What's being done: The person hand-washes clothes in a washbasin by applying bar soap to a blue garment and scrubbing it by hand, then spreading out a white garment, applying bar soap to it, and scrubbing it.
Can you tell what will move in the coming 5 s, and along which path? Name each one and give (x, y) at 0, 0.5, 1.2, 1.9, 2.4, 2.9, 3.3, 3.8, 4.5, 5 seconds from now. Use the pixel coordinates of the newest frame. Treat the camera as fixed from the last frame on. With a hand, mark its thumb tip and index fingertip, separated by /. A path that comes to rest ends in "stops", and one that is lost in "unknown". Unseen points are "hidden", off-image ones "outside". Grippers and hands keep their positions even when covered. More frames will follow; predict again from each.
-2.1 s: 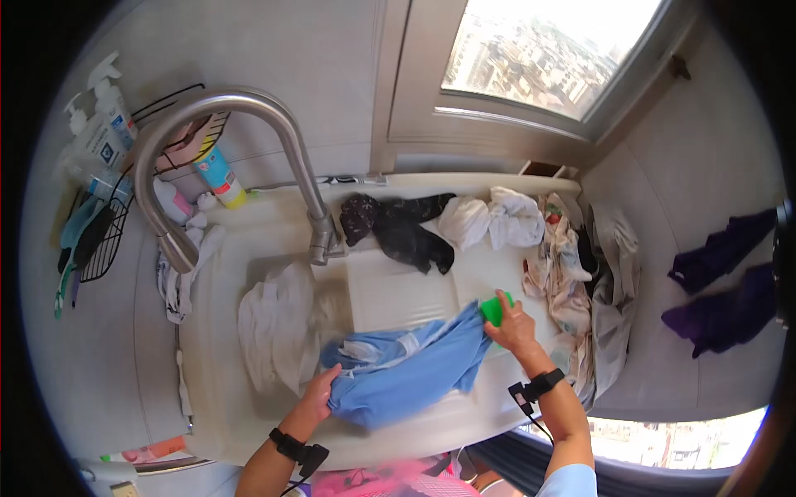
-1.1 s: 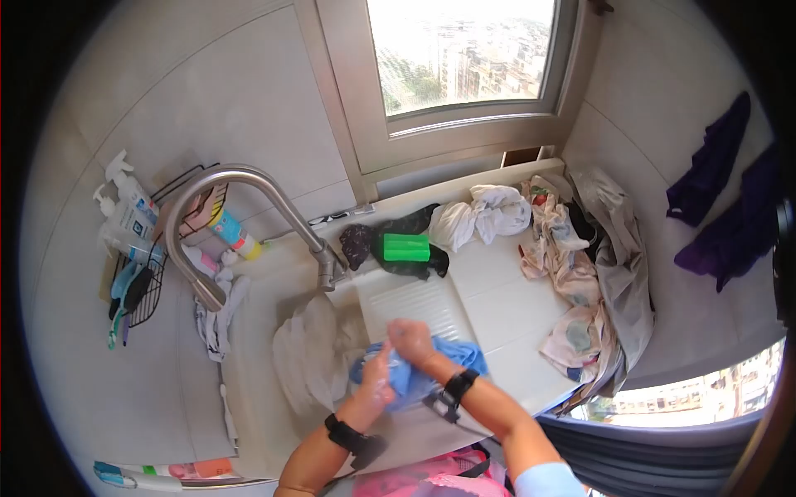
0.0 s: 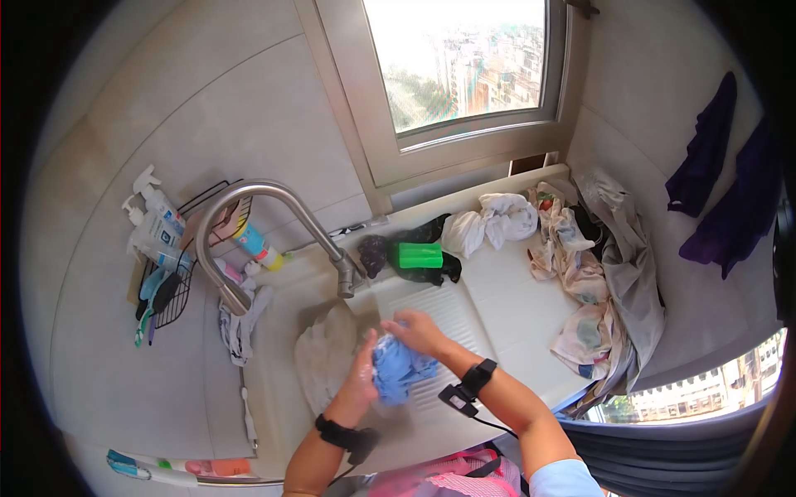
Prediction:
light blue garment: (399, 368) (388, 367) (412, 374) (363, 333) (422, 361) (416, 355) (411, 324) (398, 345) (441, 350) (429, 356)
left hand: (381, 336)/(402, 340) (354, 344)/(356, 343) (380, 383)/(385, 369) (328, 312)/(355, 300) (423, 372)/(422, 360) (421, 373)/(420, 360) (414, 310)/(410, 295) (387, 351)/(397, 346) (450, 378)/(443, 356) (421, 383)/(417, 374)
right hand: (384, 327)/(398, 327) (443, 350)/(448, 344) (436, 349)/(441, 336) (377, 282)/(379, 278) (430, 376)/(438, 365) (432, 370)/(430, 358) (421, 303)/(426, 283) (408, 369)/(411, 369) (475, 347)/(462, 338) (464, 372)/(462, 362)

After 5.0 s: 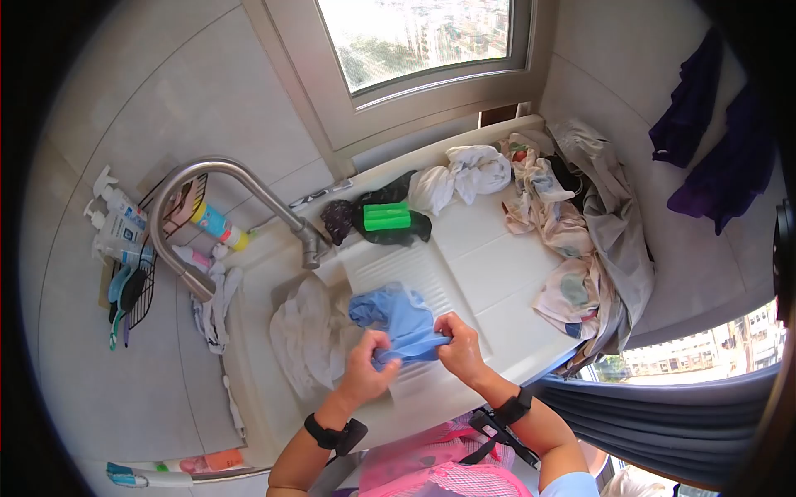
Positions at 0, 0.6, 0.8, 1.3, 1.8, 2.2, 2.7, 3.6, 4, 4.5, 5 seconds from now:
light blue garment: (398, 323) (398, 330) (392, 322) (374, 338) (373, 339) (377, 325) (381, 327) (366, 308) (365, 321) (370, 318) (387, 329)
green soap bar: (387, 216) (387, 216) (387, 216) (387, 216) (387, 216) (387, 216) (387, 216) (379, 219) (363, 301) (395, 221) (395, 221)
left hand: (391, 354)/(386, 344) (369, 325)/(382, 328) (383, 338)/(378, 337) (349, 348)/(369, 338) (349, 351)/(373, 339) (350, 339)/(354, 324) (361, 340)/(361, 337) (330, 307)/(357, 305) (319, 293)/(356, 290) (344, 313)/(358, 313) (358, 312)/(369, 306)
right hand: (439, 338)/(436, 328) (432, 314)/(423, 321) (430, 322)/(423, 324) (407, 337)/(412, 319) (394, 339)/(399, 327) (384, 355)/(384, 354) (402, 318)/(392, 324) (385, 230)/(389, 208) (369, 304)/(359, 272) (334, 286)/(334, 275) (350, 305)/(353, 312)

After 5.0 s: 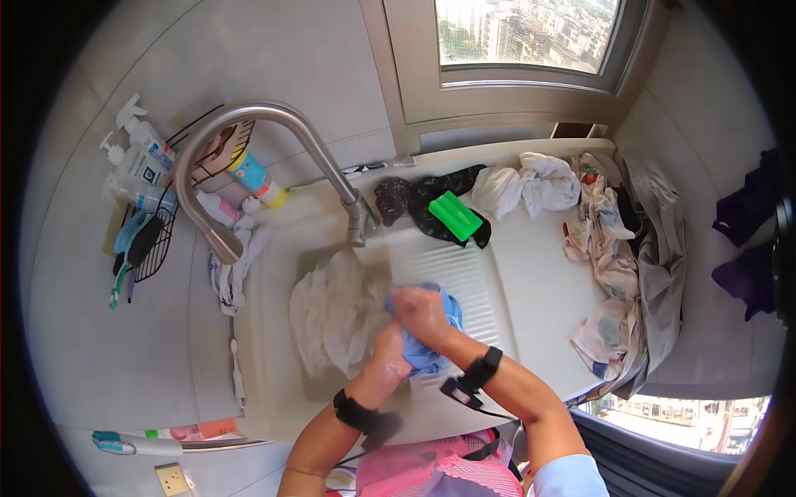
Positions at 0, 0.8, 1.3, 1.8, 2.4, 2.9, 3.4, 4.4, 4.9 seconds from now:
light blue garment: (432, 335) (426, 338) (426, 340) (429, 313) (428, 323) (427, 323) (424, 321) (409, 334) (421, 323)
left hand: (404, 311)/(417, 307) (408, 328)/(435, 325) (399, 341)/(412, 335) (411, 320)/(429, 315) (411, 318)/(432, 318) (415, 322)/(425, 316) (409, 320)/(417, 321) (373, 325)/(387, 326) (404, 334)/(411, 321)
right hand: (397, 301)/(398, 309) (440, 295)/(444, 299) (449, 321)/(448, 339) (389, 330)/(389, 327) (392, 356)/(400, 360) (402, 336)/(401, 339) (399, 345)/(394, 345) (417, 324)/(429, 333) (388, 355)/(386, 356)

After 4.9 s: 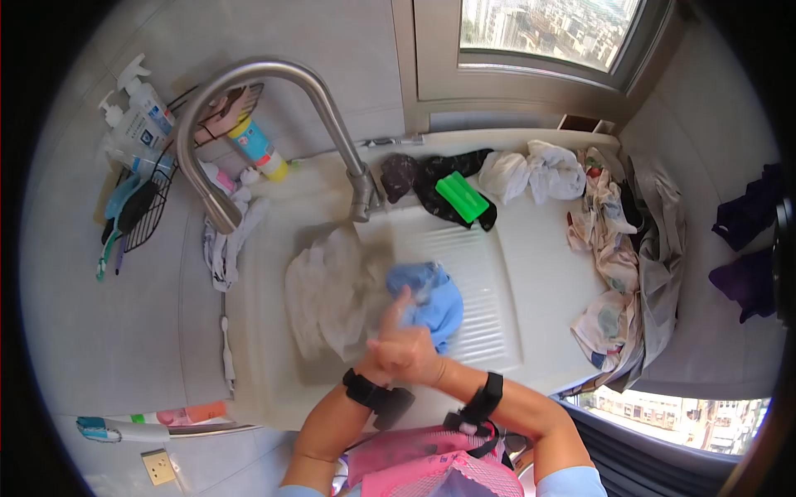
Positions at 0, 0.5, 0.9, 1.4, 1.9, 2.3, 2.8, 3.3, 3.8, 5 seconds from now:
light blue garment: (429, 302) (429, 299) (417, 302) (414, 302) (412, 302) (420, 294) (411, 303) (413, 314) (366, 320) (350, 304)
left hand: (410, 312)/(417, 299) (409, 300)/(424, 295) (413, 295)/(438, 299) (410, 300)/(427, 304) (424, 298)/(438, 296) (423, 294)/(440, 297) (408, 301)/(427, 304) (396, 297)/(411, 302) (293, 303)/(321, 295) (341, 308)/(344, 302)
right hand: (394, 334)/(392, 335) (407, 310)/(402, 306) (416, 296)/(423, 302) (421, 279)/(424, 292) (419, 293)/(420, 298) (410, 315)/(412, 318) (414, 298)/(422, 308) (413, 313)/(419, 320) (405, 321)/(408, 307) (346, 313)/(354, 298)

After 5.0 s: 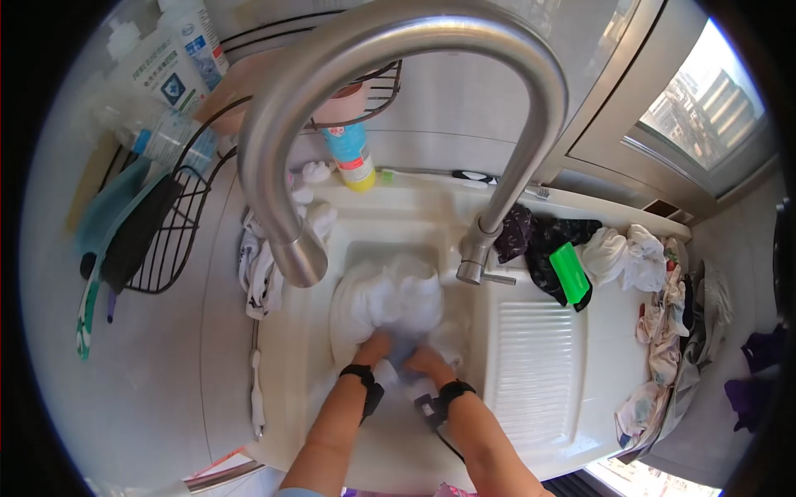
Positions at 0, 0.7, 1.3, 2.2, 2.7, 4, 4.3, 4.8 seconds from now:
light blue garment: (403, 344) (424, 398) (448, 440) (456, 432) (381, 452) (470, 442) (528, 440) (565, 385)
left hand: (386, 341)/(389, 334) (360, 380)/(358, 381) (405, 435)/(408, 422) (458, 427)/(456, 413) unknown
right hand: (405, 362)/(414, 343) (482, 399)/(472, 397) (494, 430)/(500, 420) (460, 426)/(443, 387) (495, 386)/(492, 339) (632, 290)/(599, 295) (658, 401)/(633, 372) (551, 354)/(527, 345)

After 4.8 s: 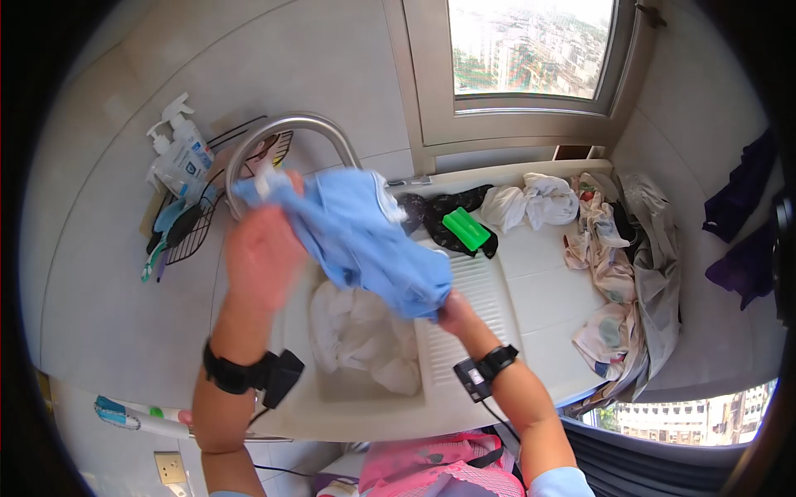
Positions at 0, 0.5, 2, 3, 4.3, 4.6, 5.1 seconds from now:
light blue garment: (361, 242) (458, 307) (394, 314) (404, 334) (309, 338) (294, 335) (456, 371)
wet white garment: (361, 334) (361, 334) (361, 334) (361, 334) (361, 334) (361, 334) (370, 317)
left hand: (273, 203)/(291, 189) (409, 295)/(410, 289) (362, 316)/(358, 310) (380, 312)/(401, 308) (298, 334)/(304, 315) (279, 345)/(281, 304) (367, 305)/(366, 283)
right hand: (436, 277)/(419, 277) (520, 290)/(523, 275) (425, 303)/(412, 287) (406, 314)/(411, 301) (329, 333)/(323, 331) (344, 350)/(347, 313) (453, 375)/(449, 360)

